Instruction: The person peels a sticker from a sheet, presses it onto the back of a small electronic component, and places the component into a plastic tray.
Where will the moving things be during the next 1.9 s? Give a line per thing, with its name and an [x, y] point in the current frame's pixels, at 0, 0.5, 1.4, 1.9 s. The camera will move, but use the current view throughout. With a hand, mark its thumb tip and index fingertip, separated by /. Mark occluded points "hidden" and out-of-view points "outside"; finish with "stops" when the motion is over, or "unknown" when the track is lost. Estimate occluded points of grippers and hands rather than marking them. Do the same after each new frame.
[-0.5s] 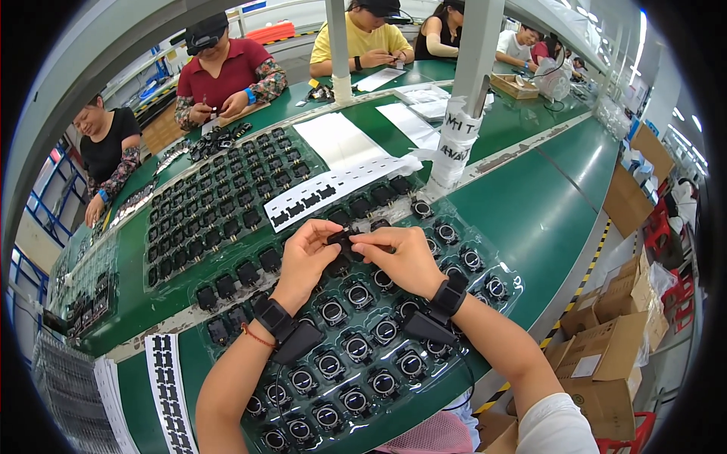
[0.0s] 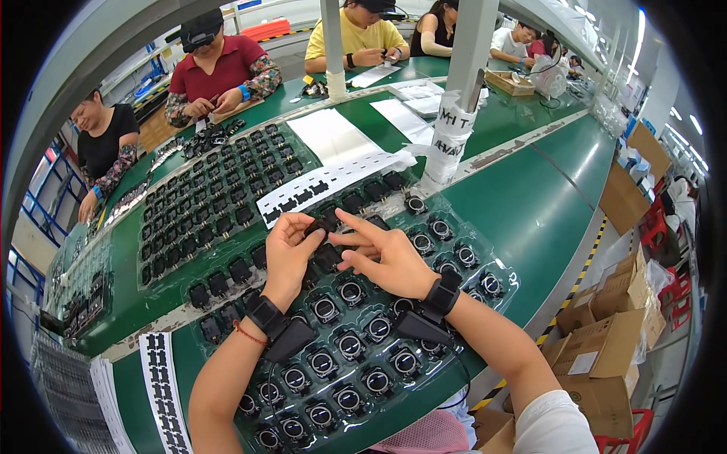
small black electronic component: [318, 230] [315, 231] [369, 221] [388, 218]
left hand: [322, 233]/[314, 221] [319, 231]/[316, 213] [365, 211]/[363, 199] [390, 213]/[383, 206]
right hand: [352, 256]/[341, 209] [360, 243]/[350, 205] [351, 329]/[351, 340] [343, 335]/[346, 338]

